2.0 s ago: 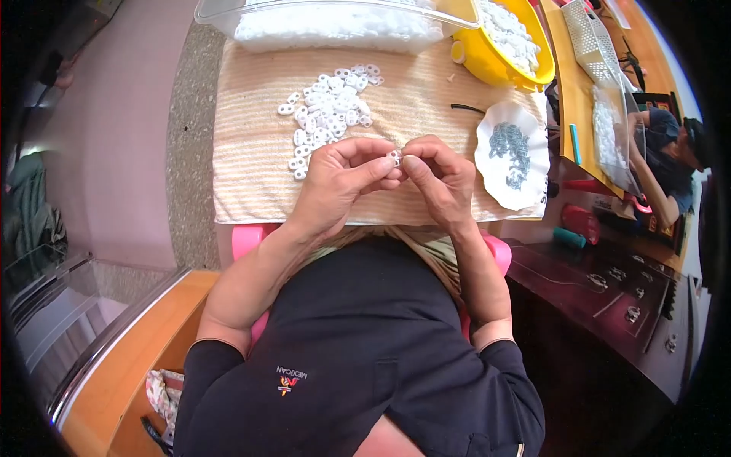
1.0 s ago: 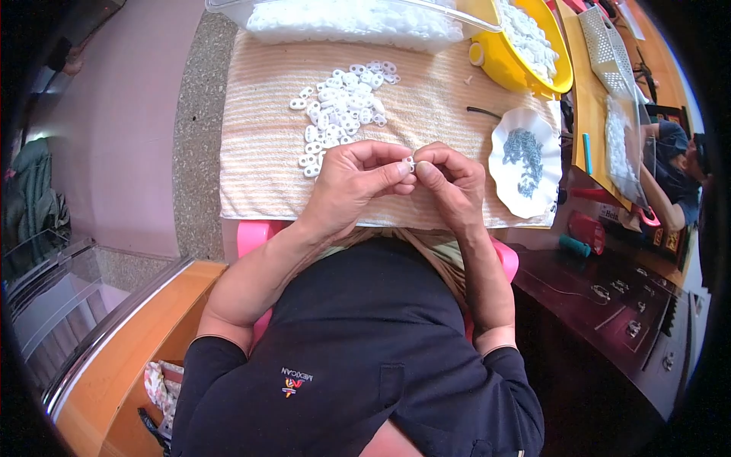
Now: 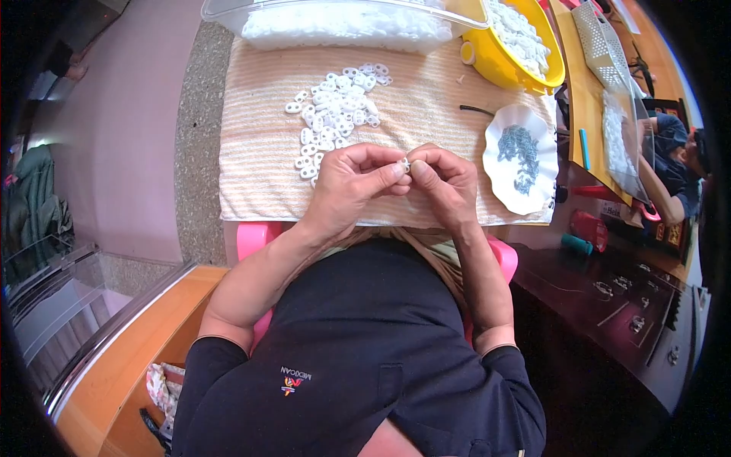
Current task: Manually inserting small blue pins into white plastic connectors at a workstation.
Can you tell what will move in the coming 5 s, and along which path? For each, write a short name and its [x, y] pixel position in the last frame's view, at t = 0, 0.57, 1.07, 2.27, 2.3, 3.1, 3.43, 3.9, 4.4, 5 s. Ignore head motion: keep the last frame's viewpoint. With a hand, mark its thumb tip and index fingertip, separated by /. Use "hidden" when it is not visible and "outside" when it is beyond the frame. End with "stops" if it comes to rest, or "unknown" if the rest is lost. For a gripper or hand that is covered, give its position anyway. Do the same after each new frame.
white oval plastic connector: [404, 165] [404, 164] [401, 164] [404, 166] [405, 166] [404, 162] [384, 143] [376, 138] [373, 133] [366, 126]
small bluish metal pin: hidden hidden hidden hidden hidden [412, 159] [393, 139] [385, 132] [382, 128] hidden
right hand: [416, 165]/[408, 165] [414, 165]/[410, 163] [411, 166]/[406, 165] [417, 165]/[411, 159] [417, 165]/[410, 160] [423, 161]/[415, 153] [401, 124]/[401, 114] [390, 109]/[386, 100] [401, 123]/[393, 110] [412, 173]/[412, 163]

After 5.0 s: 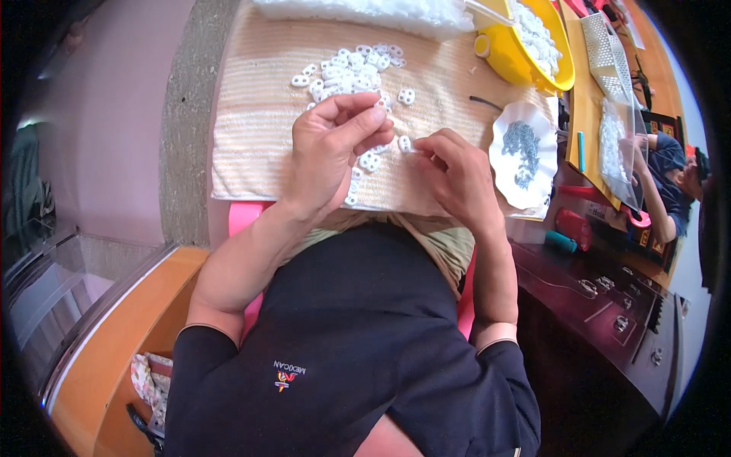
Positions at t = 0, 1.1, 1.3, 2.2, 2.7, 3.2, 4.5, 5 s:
white oval plastic connector: [382, 106] [373, 98] [372, 99] [379, 109] [379, 109] hidden [387, 116] [394, 123]
left hand: [374, 112]/[376, 100] [365, 103]/[366, 89] [364, 103]/[365, 90] [373, 114]/[372, 102] [371, 113]/[372, 102] unknown
right hand: [420, 159]/[421, 149] [363, 189]/[361, 180] [370, 177]/[368, 165] [439, 132]/[444, 124] [446, 145]/[450, 136] [433, 139]/[435, 128] [428, 135]/[421, 120] [430, 140]/[429, 116]

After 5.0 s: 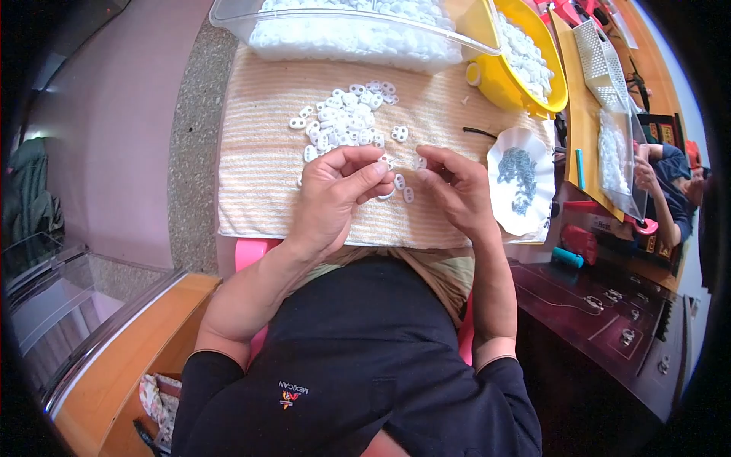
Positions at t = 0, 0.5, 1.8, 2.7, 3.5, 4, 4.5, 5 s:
white oval plastic connector: [386, 162] [390, 172] hidden [398, 182] [400, 182] [401, 181] [405, 186] [406, 192]
white oval plastic connector: [421, 163] [415, 169] [413, 179] [409, 181] [410, 183] [411, 182] [414, 186] [415, 192]
right hand: [423, 174]/[421, 150] [416, 182]/[412, 157] [415, 190]/[407, 167] [412, 193]/[405, 170] [411, 194]/[405, 170] [412, 195]/[406, 168] [414, 199]/[408, 170] [414, 205]/[410, 178]

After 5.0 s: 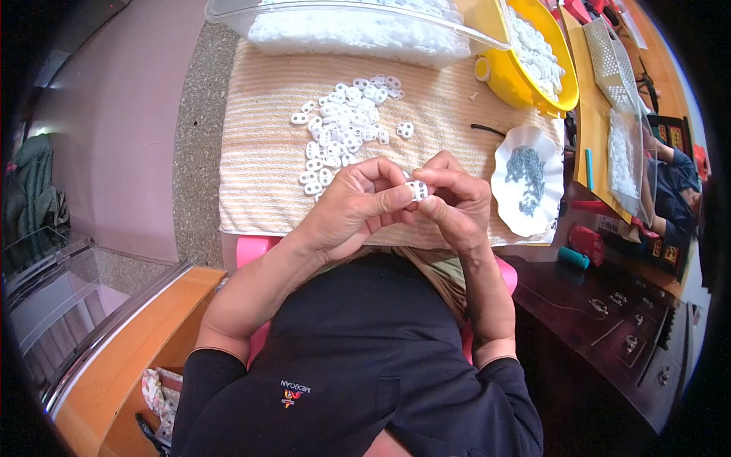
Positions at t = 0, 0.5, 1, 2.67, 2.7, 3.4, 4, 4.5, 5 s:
white oval plastic connector: [411, 191] [417, 199] [423, 202] hidden hidden [396, 161] [414, 189] [410, 188] hidden
white oval plastic connector: [420, 191] [422, 200] [427, 200] hidden hidden [398, 161] [418, 190] [411, 189] hidden
left hand: [405, 189]/[404, 188] [410, 194]/[408, 196] [410, 198]/[406, 199] [361, 140]/[357, 143] [360, 141]/[357, 143] [392, 167]/[394, 161] [402, 186]/[408, 181] [406, 188]/[404, 186] [404, 190]/[410, 179]
right hand: [419, 204]/[416, 176] [417, 211]/[413, 183] [421, 209]/[425, 200] [406, 155]/[406, 143] [403, 152]/[403, 141] [403, 177]/[404, 170] [432, 193]/[437, 186] [533, 190]/[537, 181] [530, 191]/[531, 181]

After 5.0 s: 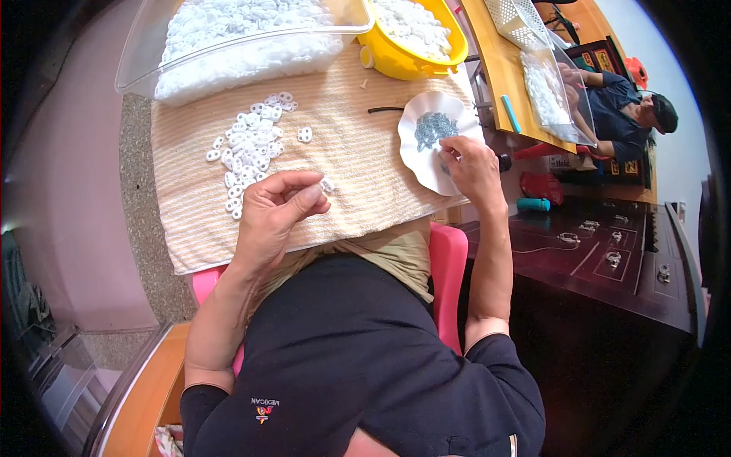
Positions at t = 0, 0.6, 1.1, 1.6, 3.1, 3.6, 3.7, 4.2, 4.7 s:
left hand: [314, 189]/[318, 177] [315, 189]/[318, 179] [315, 192]/[318, 182] [315, 192]/[322, 178] [332, 195]/[336, 193] [331, 199]/[330, 190] [330, 199]/[329, 190] [329, 192]/[331, 188] [323, 188]/[328, 185]
right hand: [450, 153]/[449, 143] [440, 158]/[438, 153] [441, 158]/[437, 151] [439, 159]/[441, 153] [345, 195]/[342, 190] [345, 187]/[340, 195] [343, 188]/[338, 193] [340, 188]/[340, 187] [335, 189]/[340, 185]

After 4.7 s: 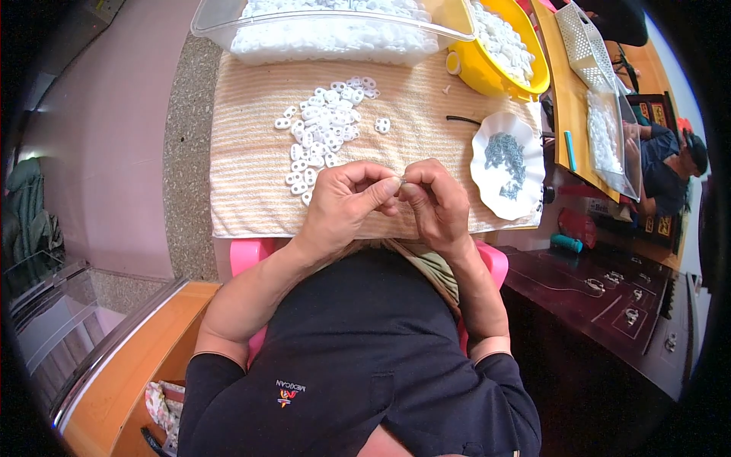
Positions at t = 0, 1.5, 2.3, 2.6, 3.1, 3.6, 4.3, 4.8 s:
left hand: [395, 183]/[399, 182] [397, 187]/[399, 182] [395, 170]/[396, 164] [405, 157]/[403, 151] [397, 148]/[398, 142] [418, 193]/[419, 188] [405, 182]/[411, 177] [405, 188]/[411, 176]
right hand: [403, 187]/[410, 184] [409, 187]/[406, 186] [433, 184]/[434, 185] [435, 188]/[436, 189] [437, 189]/[437, 188] [426, 200]/[431, 193] [424, 188]/[422, 184] [426, 184]/[422, 181]

